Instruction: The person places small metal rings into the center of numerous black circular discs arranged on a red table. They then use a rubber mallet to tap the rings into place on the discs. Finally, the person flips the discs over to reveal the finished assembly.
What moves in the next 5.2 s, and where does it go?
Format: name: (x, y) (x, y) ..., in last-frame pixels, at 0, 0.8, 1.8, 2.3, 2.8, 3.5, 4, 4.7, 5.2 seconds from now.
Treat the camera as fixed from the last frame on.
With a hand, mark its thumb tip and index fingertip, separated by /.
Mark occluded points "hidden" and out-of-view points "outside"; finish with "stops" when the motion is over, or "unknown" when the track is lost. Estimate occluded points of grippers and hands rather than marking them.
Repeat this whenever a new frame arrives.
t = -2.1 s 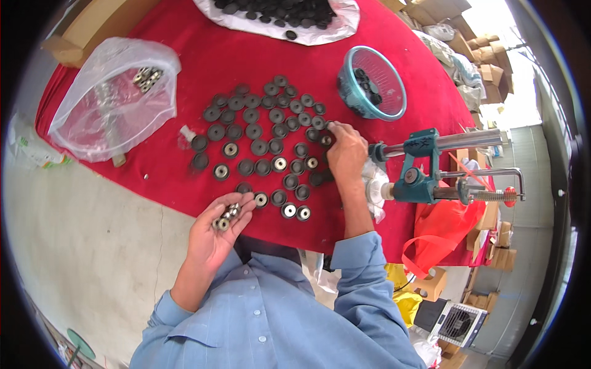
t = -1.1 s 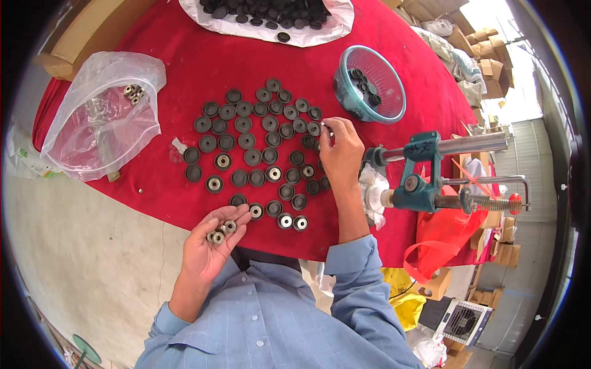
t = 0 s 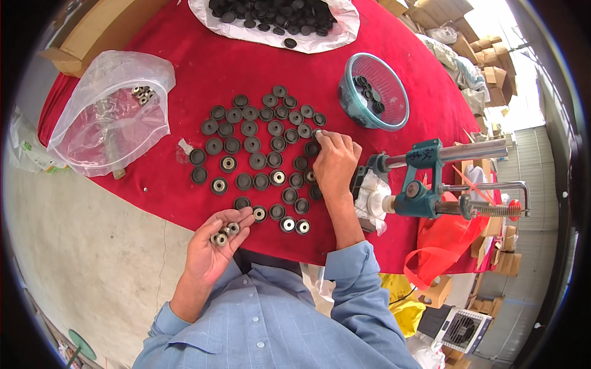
small metal ring: hidden (233, 226) (307, 129) stops
small metal ring: hidden hidden hidden hidden (250, 199) (259, 160) stops
small metal ring: hidden hidden hidden hidden hidden hidden hidden (203, 227) (179, 211)
left hand: (217, 221)/(235, 212) (215, 219)/(235, 203) (217, 221)/(236, 209) (215, 217)/(236, 204) (217, 218)/(237, 205) (218, 220)/(238, 206) (214, 216)/(235, 202) (205, 230)/(211, 215) (179, 207)/(187, 201)
right hand: (321, 145)/(319, 133) (242, 233)/(235, 217) (307, 139)/(306, 128) (282, 180)/(282, 161) (252, 205)/(249, 189) (267, 175)/(259, 158) (251, 207)/(240, 186) (256, 147)/(259, 137) (263, 163)/(254, 146)

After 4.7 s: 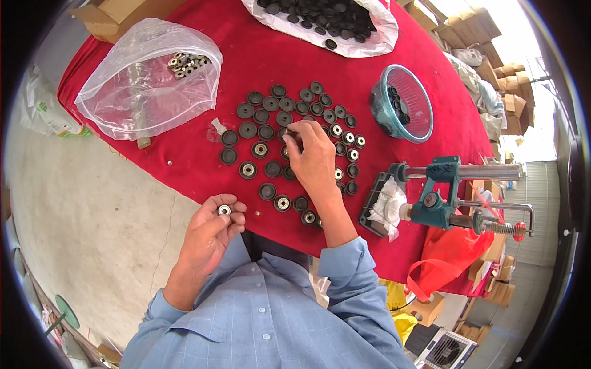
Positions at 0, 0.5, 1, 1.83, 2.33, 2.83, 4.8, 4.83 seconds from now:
clear plastic bag of metal rings: (151, 79) (151, 79) (151, 79) (151, 79) (151, 79) (148, 76) (166, 89) (166, 89)
small metal ring: (223, 210) (203, 190) (245, 125) (246, 129) stops
left hand: (225, 213)/(233, 199) (203, 187)/(211, 182) (241, 129)/(245, 118) (236, 147)/(242, 131) (227, 126)/(231, 119) (202, 58)/(191, 56) (244, 179)/(269, 169) (244, 180)/(269, 170)
right hand: (286, 139)/(291, 130) (290, 155)/(284, 138) (308, 174)/(303, 155) (327, 176)/(324, 165) (342, 174)/(340, 167) (347, 178)/(346, 170) (274, 206)/(275, 186) (274, 207)/(274, 187)

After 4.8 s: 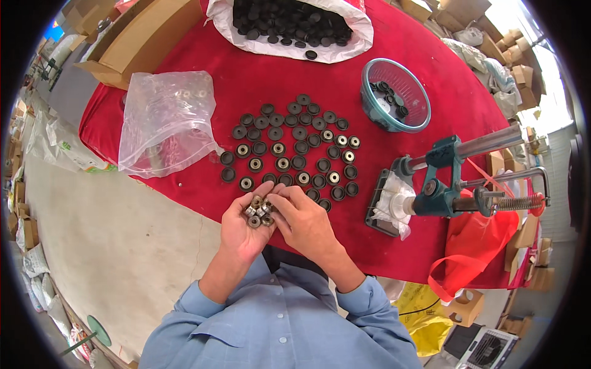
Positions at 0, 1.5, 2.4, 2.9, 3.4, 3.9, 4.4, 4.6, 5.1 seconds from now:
handful of metal rings: (260, 211) (257, 219) (263, 223) (259, 224) (258, 224) (254, 223) (256, 225) (257, 222) (253, 219)
small metal ring: (268, 202) (303, 132) (297, 134) stops
small metal ring: hidden hidden hidden hidden hidden hidden hidden (270, 201) (333, 120)
left hand: (247, 194)/(269, 182) (248, 201)/(270, 190) (254, 205)/(273, 196) (253, 205)/(274, 197) (252, 206)/(274, 199) (247, 206)/(269, 194) (248, 205)/(269, 191) (249, 203)/(270, 191) (245, 203)/(264, 194)
right hand: (274, 215)/(270, 196) (310, 147)/(302, 133) (281, 195)/(278, 187) (326, 124)/(326, 119) (325, 136)/(322, 125) (326, 138)/(319, 124) (274, 226)/(260, 212) (285, 204)/(275, 193) (334, 121)/(333, 114)

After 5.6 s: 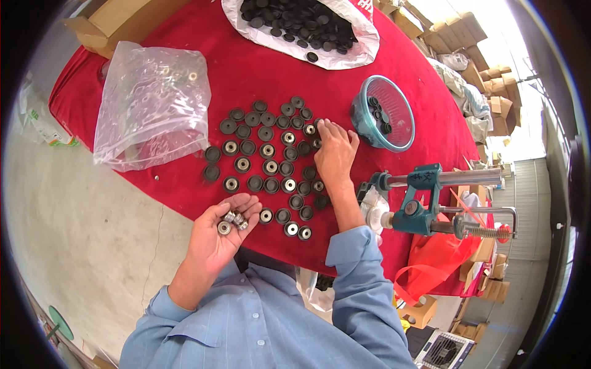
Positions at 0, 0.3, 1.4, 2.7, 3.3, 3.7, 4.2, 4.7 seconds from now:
small metal ring: hidden hidden hidden (233, 205) (300, 104) stops
left hand: (223, 204)/(245, 195) (218, 202)/(241, 189) (220, 202)/(236, 195) (221, 199)/(242, 189) (232, 209)/(245, 198) (232, 208)/(247, 197) (233, 208)/(247, 200) (241, 208)/(251, 208)
right hand: (325, 142)/(321, 122) (288, 171)/(286, 153) (267, 138)/(267, 131) (243, 199)/(238, 191) (301, 105)/(301, 99) (308, 116)/(301, 99) (308, 118)/(300, 101) (244, 209)/(238, 200)

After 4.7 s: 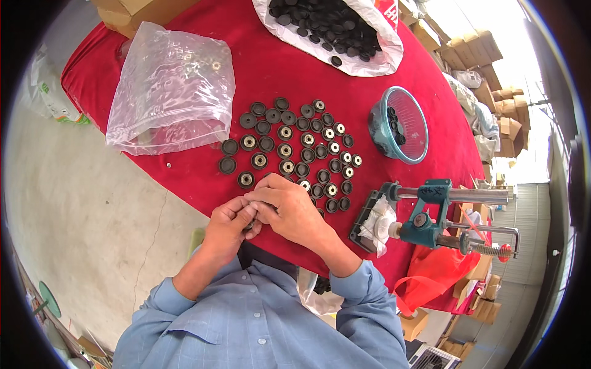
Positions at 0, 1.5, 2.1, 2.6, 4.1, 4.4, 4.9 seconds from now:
handful of metal rings: (248, 224) (243, 217) (240, 212) (241, 212) (242, 218) (242, 213) (234, 219)
small metal ring: hidden hidden hidden hidden (244, 217) (244, 213) (259, 160)
left hand: (252, 205)/(261, 205) (245, 206)/(259, 195) (243, 206)/(257, 188) (239, 220)/(254, 188) (242, 223)/(261, 193) (242, 218)/(260, 187) (236, 224)/(255, 188)
right hand: (255, 206)/(250, 197) (316, 133)/(310, 110) (324, 125)/(319, 106) (249, 222)/(239, 206) (298, 139)/(291, 121) (295, 136)/(289, 119) (247, 221)/(239, 209)

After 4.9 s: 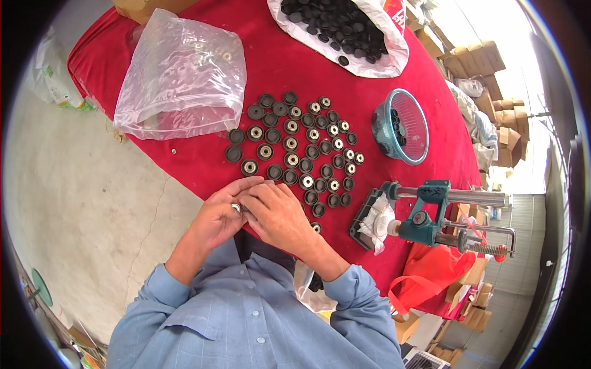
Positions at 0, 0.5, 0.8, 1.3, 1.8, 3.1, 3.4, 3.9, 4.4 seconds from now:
clear plastic bag of metal rings: (184, 79) (184, 79) (184, 79) (184, 79) (184, 79) (184, 79) (184, 79) (184, 79) (168, 47)
small metal ring: (265, 151) (282, 109) stops
small metal ring: hidden (220, 203) (222, 194) (246, 132) hidden hidden hidden hidden hidden
left hand: (239, 213)/(260, 178) (217, 211)/(225, 192) (215, 192)/(224, 189) (244, 135)/(246, 128) (253, 114)/(256, 106) (241, 123)/(248, 108) (243, 123)/(252, 109) (221, 139)/(222, 128) (155, 112)/(130, 83)
right hand: (250, 212)/(243, 198) (280, 112)/(282, 104) (284, 122)/(280, 108) (285, 127)/(279, 107) (329, 142)/(324, 125) (324, 230)/(324, 220) (325, 229)/(325, 219) (327, 228)/(325, 218) (327, 224)/(324, 215)

